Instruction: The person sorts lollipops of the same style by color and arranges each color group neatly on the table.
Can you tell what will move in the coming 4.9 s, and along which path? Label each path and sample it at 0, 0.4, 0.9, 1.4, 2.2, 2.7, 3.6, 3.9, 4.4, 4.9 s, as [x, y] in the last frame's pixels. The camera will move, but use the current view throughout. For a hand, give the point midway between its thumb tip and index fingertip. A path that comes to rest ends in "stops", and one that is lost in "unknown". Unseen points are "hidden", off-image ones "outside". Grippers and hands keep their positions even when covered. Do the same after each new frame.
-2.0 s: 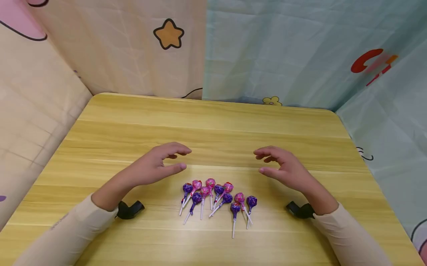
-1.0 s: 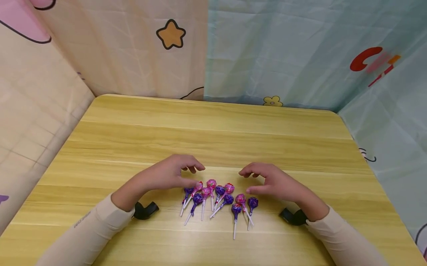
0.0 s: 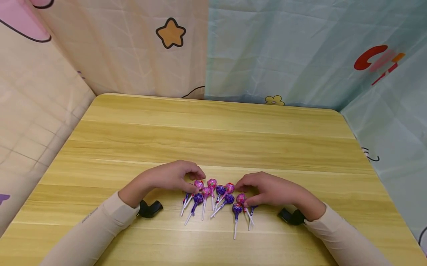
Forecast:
pink lollipop: [244, 205] [244, 205] [244, 205] [245, 207] [245, 206] [246, 204] [241, 188] [237, 179] [230, 162] [221, 151]
right hand: [237, 199] [238, 200] [237, 201] [238, 203] [239, 203] [239, 201] [235, 184] [232, 176] [224, 158] [217, 147]

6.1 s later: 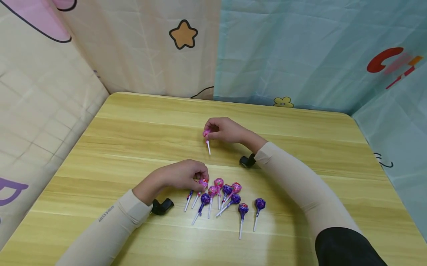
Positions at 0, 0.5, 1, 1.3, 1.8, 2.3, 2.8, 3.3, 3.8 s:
pink lollipop: [207, 140] [206, 131] [203, 130] stops
pink lollipop: [200, 191] [200, 191] [200, 191] [200, 190] [201, 190] [202, 190] [202, 189] [203, 188] [205, 175]
left hand: [203, 188] [203, 188] [203, 188] [203, 188] [203, 188] [204, 187] [204, 186] [205, 184] [208, 170]
right hand: [204, 135] [203, 126] [201, 125] [200, 126] [200, 127] [200, 126] [202, 122] [203, 118] [207, 125]

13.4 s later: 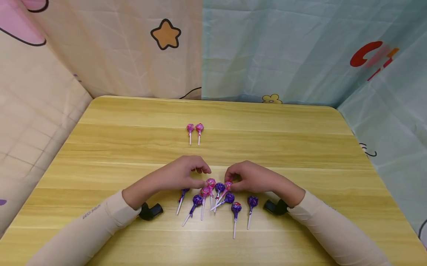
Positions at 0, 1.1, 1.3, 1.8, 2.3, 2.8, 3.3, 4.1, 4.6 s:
pink lollipop: [225, 192] [225, 186] [225, 184] [225, 181] [220, 175] [218, 167] [216, 157] [211, 144] [210, 137]
left hand: [206, 181] [205, 197] [206, 197] [205, 196] [206, 192] [207, 196] [205, 195] [206, 198] [205, 199]
right hand: [226, 188] [226, 180] [226, 179] [225, 175] [220, 170] [218, 161] [215, 151] [209, 138] [209, 131]

